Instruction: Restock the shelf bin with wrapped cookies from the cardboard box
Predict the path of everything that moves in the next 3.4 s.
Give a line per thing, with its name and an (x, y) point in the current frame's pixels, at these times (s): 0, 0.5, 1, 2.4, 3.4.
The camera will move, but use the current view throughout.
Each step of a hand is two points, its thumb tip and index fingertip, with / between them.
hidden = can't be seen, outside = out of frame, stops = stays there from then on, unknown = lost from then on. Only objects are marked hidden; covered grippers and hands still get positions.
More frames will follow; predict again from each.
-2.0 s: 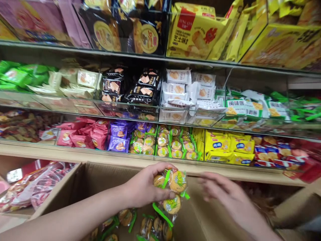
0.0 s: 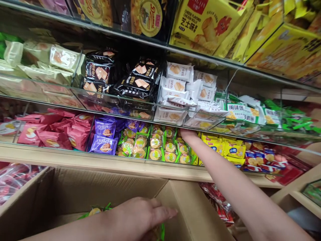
bunch of green-edged wrapped cookies: hidden (154, 181) (150, 185) (154, 193) (167, 185)
left hand: (154, 236)/(181, 218) (166, 183)/(163, 159) (170, 184)/(166, 186) (159, 211)/(164, 179) (170, 190)/(163, 181)
right hand: (181, 123)/(180, 117) (168, 185)/(166, 175) (176, 186)/(177, 174) unknown

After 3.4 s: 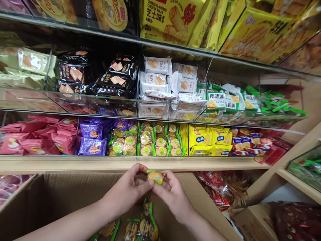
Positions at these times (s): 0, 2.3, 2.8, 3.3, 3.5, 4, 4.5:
green-edged wrapped cookie: hidden hidden hidden (136, 223) (132, 212) (151, 182) (154, 178)
left hand: (156, 182)/(151, 176) (135, 234)/(145, 213) outside/(140, 227) (136, 233)/(145, 207) (144, 198)/(145, 188) (154, 185)/(152, 170) (157, 185)/(155, 160)

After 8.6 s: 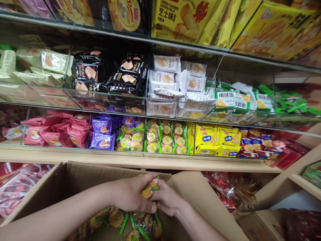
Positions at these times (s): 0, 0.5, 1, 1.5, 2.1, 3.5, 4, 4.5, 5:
bunch of green-edged wrapped cookies: (147, 192) (147, 176) (144, 190) (147, 190) (148, 187) (151, 190) (150, 190) (151, 188) (147, 170)
green-edged wrapped cookie: hidden (157, 172) (165, 164) (159, 171) (161, 165) (172, 146) hidden hidden hidden
left hand: (156, 213)/(158, 174) (158, 185)/(158, 164) (152, 187)/(153, 163) (156, 189)/(153, 168) (157, 184)/(151, 163) (156, 193)/(150, 160) (150, 200)/(151, 163) (152, 200)/(156, 168) (161, 170)/(156, 161)
right hand: (146, 202)/(142, 190) (158, 182)/(155, 174) (167, 167)/(168, 161) (161, 173)/(165, 169) (166, 168)/(172, 164) (175, 151)/(178, 143) (183, 131)/(181, 127) (185, 132)/(180, 128) (160, 178)/(157, 176)

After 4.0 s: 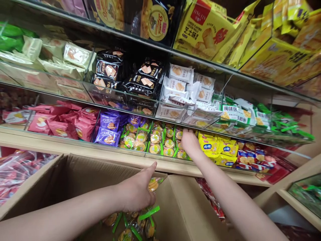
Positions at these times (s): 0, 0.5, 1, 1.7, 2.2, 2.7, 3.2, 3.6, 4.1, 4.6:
bunch of green-edged wrapped cookies: (152, 188) (154, 186) (152, 168) (159, 172) (157, 178) (157, 180) (154, 173) (157, 177) (160, 167) (168, 168)
green-edged wrapped cookie: hidden hidden (158, 182) (169, 183) (166, 190) (166, 191) (187, 145) hidden hidden hidden
left hand: (154, 197)/(154, 162) (155, 197)/(159, 167) (167, 169)/(160, 160) (173, 176)/(163, 176) (172, 185)/(163, 182) (173, 187)/(164, 184) (162, 183)/(161, 172) (166, 180)/(161, 174) (165, 166)/(159, 162) (168, 166)/(163, 166)
right hand: (186, 136)/(184, 132) (188, 137)/(183, 132) (163, 177)/(160, 175) (174, 178)/(168, 177) (171, 181)/(166, 181) (168, 182)/(164, 182) (189, 148)/(187, 143) (186, 141)/(182, 140) (169, 157)/(165, 153) (170, 173)/(168, 165)

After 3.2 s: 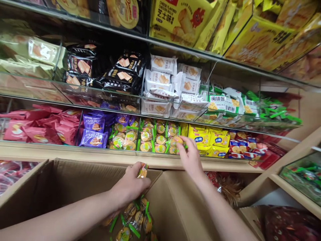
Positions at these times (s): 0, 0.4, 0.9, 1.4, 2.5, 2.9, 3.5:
bunch of green-edged wrapped cookies: (142, 173) (143, 178) (147, 167) (156, 168) (147, 185) (151, 180) (151, 180)
left hand: (150, 183)/(150, 172) (152, 180)/(149, 174) (150, 166)/(146, 162) (155, 165)/(152, 165) (152, 189)/(156, 157) (154, 180)/(152, 161) (151, 179)/(153, 163)
right hand: (178, 145)/(177, 139) (176, 137)/(173, 137) (156, 156)/(153, 152) (159, 172)/(156, 164) (152, 187)/(152, 180) (160, 176)/(160, 179) (155, 184)/(156, 170)

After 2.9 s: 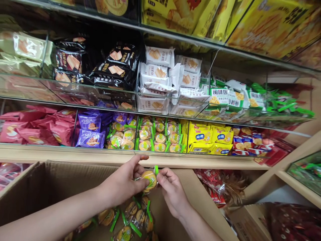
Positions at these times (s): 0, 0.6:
right hand: (159, 175)/(159, 178) (154, 184)/(155, 169)

